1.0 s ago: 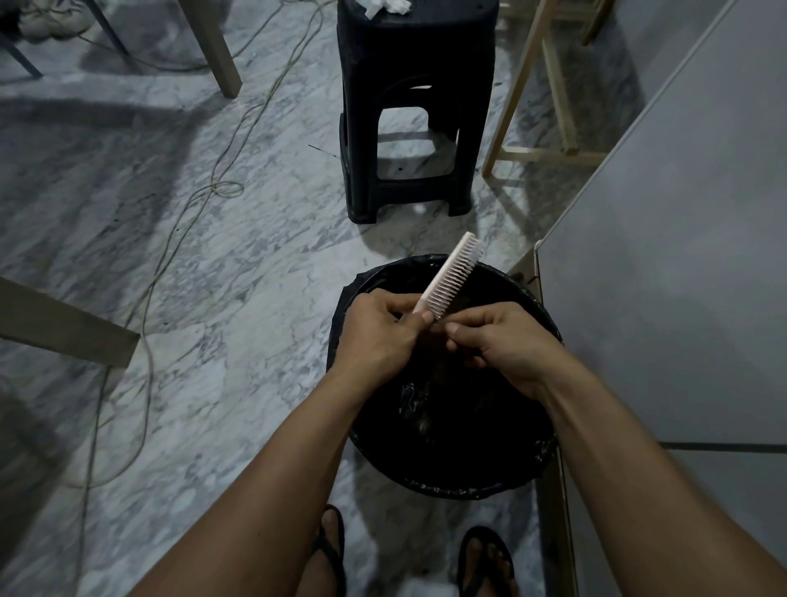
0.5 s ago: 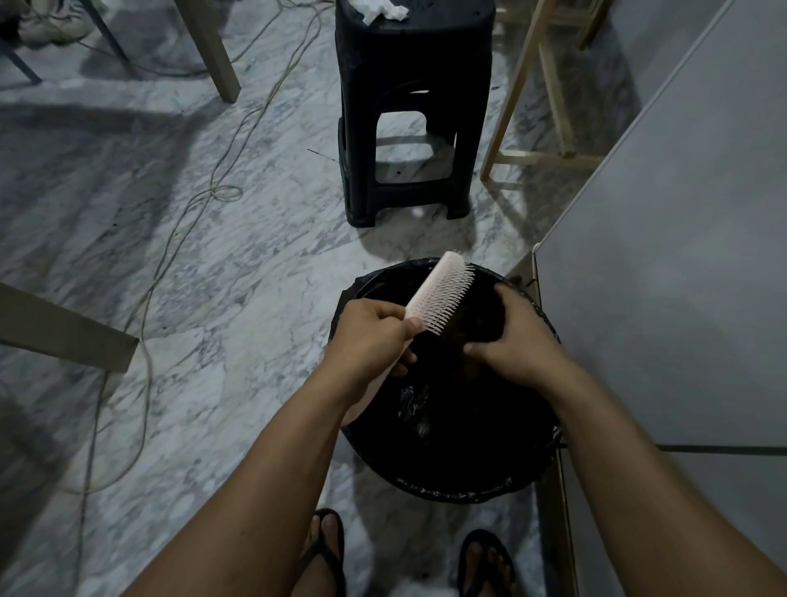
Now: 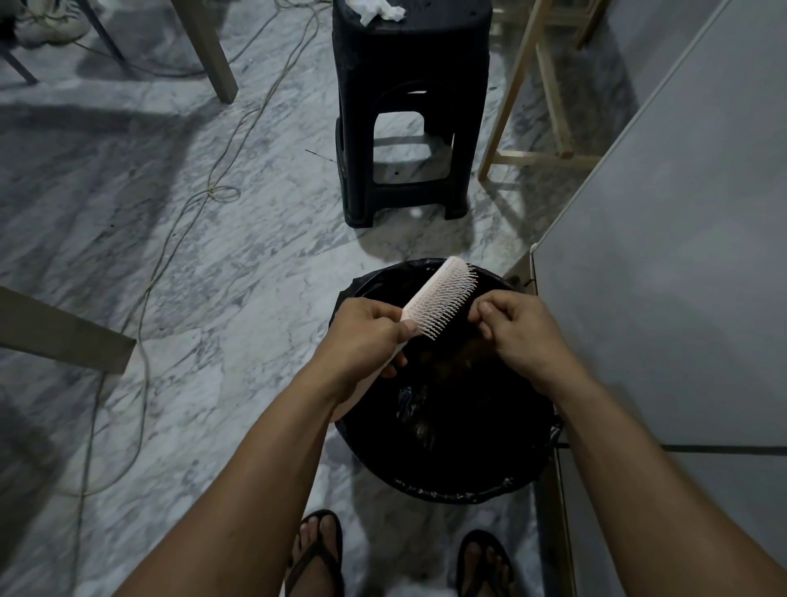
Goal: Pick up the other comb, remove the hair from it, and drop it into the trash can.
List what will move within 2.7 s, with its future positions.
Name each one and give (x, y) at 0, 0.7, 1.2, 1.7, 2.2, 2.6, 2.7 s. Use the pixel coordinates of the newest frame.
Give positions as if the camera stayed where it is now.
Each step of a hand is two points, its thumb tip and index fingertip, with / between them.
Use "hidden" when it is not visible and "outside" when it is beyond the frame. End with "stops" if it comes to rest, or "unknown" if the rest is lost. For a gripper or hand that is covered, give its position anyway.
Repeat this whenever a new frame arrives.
pale pink hairbrush: (418, 319) (427, 325) (415, 315) (426, 368) (522, 190) hidden hidden
left hand: (410, 324)/(420, 331) (422, 329)/(426, 335) (413, 319)/(404, 325) (422, 378)/(415, 374) (481, 248)/(482, 215) unknown
right hand: (481, 302)/(471, 324) (469, 340)/(452, 276) (477, 367)/(464, 348) (470, 337)/(469, 315) (637, 145)/(653, 120) unknown

